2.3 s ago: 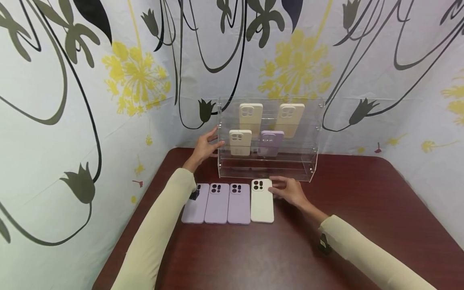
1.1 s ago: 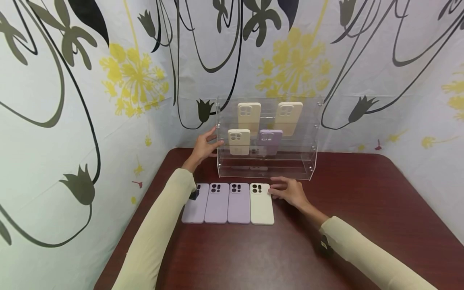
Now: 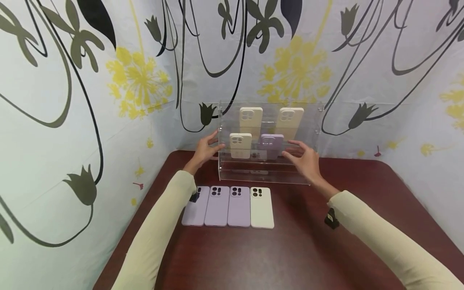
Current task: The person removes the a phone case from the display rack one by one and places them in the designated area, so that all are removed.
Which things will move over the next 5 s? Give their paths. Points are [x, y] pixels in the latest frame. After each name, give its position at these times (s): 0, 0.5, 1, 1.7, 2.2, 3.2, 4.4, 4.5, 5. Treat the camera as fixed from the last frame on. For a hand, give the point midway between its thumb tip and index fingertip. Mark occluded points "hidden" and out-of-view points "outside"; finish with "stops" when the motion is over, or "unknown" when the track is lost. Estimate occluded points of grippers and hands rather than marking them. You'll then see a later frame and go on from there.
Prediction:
lilac phone case: [271, 147] [271, 147] [271, 148] [273, 145] [278, 141] [286, 148] [284, 183] [284, 185] [284, 193]
right hand: [289, 147] [287, 141] [285, 140] [288, 138] [294, 133] [304, 134] [297, 167] [297, 170] [298, 176]

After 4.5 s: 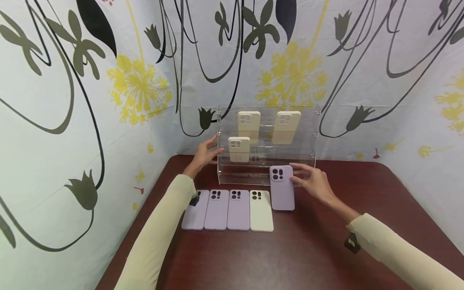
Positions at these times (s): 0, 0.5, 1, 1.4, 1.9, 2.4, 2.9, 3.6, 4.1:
lilac phone case: [282, 188] [283, 195] [283, 205] [284, 210] stops
right hand: [295, 172] [296, 178] [296, 187] [294, 192] [295, 195] [295, 195] [287, 183] [270, 161] [263, 149]

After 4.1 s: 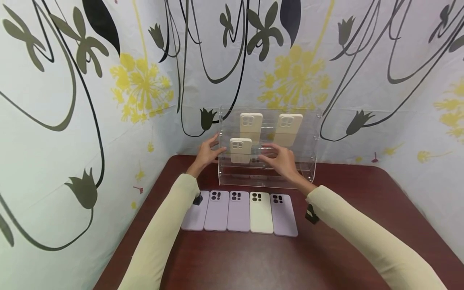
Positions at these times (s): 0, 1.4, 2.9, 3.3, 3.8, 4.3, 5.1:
cream phone case: [241, 151] [242, 150] [266, 144] [278, 153] [294, 168] [305, 181] [307, 202]
right hand: [264, 151] [253, 143] [280, 131] [292, 139] [307, 155] [318, 168] [320, 185]

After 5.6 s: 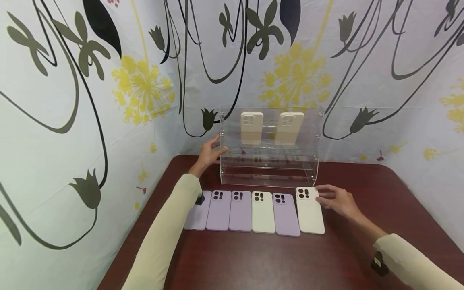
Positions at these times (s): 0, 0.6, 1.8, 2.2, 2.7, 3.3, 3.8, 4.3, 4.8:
right hand: [320, 193] [319, 197] [318, 176] [315, 160] [312, 139] [306, 124] [301, 118] [302, 118] [306, 112]

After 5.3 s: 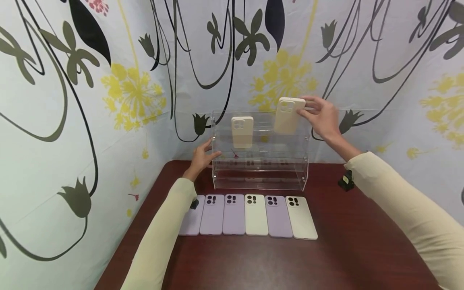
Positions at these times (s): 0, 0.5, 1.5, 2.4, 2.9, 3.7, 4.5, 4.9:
cream phone case: [289, 115] [298, 119] [318, 164] [324, 198] [324, 209] [324, 217] stops
right hand: [303, 104] [313, 107] [332, 150] [334, 179] [333, 189] [331, 197] [329, 185] [317, 172]

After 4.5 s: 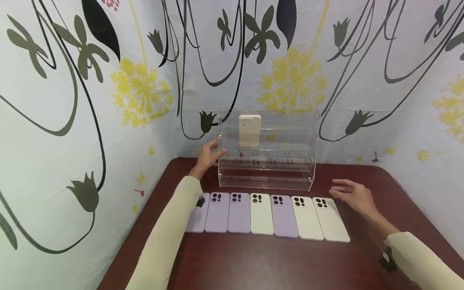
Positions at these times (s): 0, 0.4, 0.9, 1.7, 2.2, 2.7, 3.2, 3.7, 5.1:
cream phone case: [249, 130] [249, 130] [249, 130] [249, 130] [249, 130] [249, 130] [249, 130] [257, 123] [299, 123]
right hand: [336, 186] [325, 172] [307, 157] [281, 138] [271, 129] [263, 122] [261, 121] [270, 114] [317, 114]

